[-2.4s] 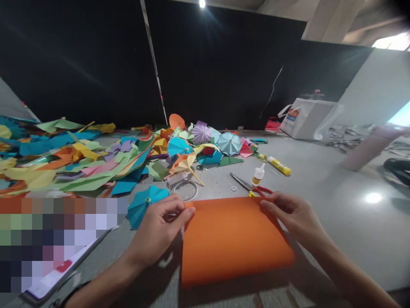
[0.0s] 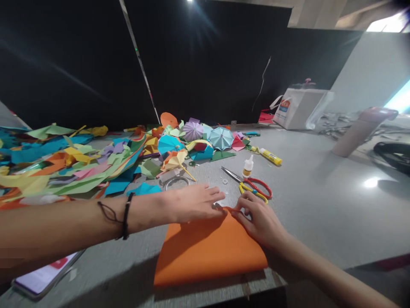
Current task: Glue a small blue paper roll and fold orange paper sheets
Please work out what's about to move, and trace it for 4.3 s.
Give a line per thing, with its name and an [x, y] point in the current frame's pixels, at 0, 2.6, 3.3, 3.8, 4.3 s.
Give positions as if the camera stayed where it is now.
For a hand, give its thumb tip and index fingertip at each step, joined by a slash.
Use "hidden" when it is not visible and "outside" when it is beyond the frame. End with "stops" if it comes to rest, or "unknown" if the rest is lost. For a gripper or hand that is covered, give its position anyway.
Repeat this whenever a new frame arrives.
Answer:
orange paper sheet: [210, 250] [210, 254] [217, 243] [217, 243] [210, 240]
left hand: [199, 214]/[222, 214] [208, 212]/[221, 226] [208, 210]/[220, 227] [209, 209]/[216, 226] [194, 210]/[218, 222]
right hand: [235, 210]/[238, 216] [173, 261]/[166, 252] [156, 296]/[160, 240] outside/[157, 241] [152, 287]/[142, 268]

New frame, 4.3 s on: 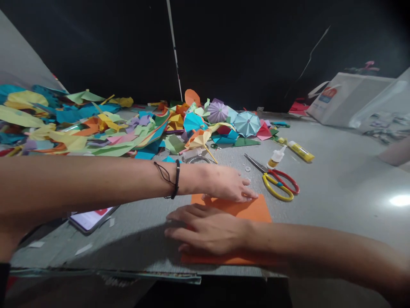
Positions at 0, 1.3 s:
orange paper sheet: [232, 221] [224, 231]
left hand: [216, 190]/[239, 206] [213, 186]/[244, 198]
right hand: [180, 248]/[170, 230] [237, 242]/[219, 239]

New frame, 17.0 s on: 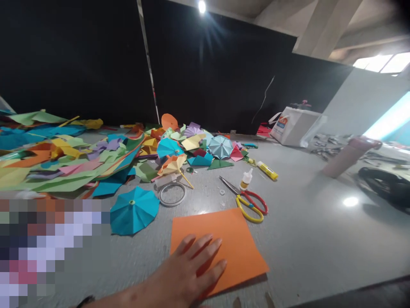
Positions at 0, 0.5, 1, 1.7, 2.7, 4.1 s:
orange paper sheet: [219, 248] [218, 249] [214, 249] [211, 233] [230, 239] [199, 197]
left hand: outside/[227, 267] outside/[228, 268] outside/[228, 268] [205, 274]/[217, 254] [189, 235]/[193, 203] unknown

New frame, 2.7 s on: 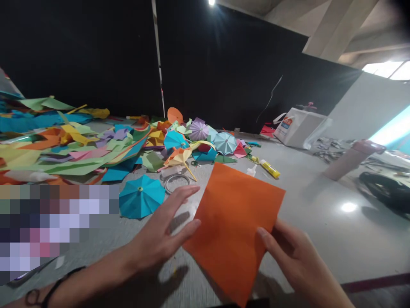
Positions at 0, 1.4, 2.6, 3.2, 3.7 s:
orange paper sheet: [234, 227] [205, 187] [206, 223] [210, 260] [214, 255]
right hand: [255, 226]/[250, 238] [229, 199]/[225, 206] [224, 200]/[229, 208] [216, 223]/[219, 227] [218, 220]/[221, 228]

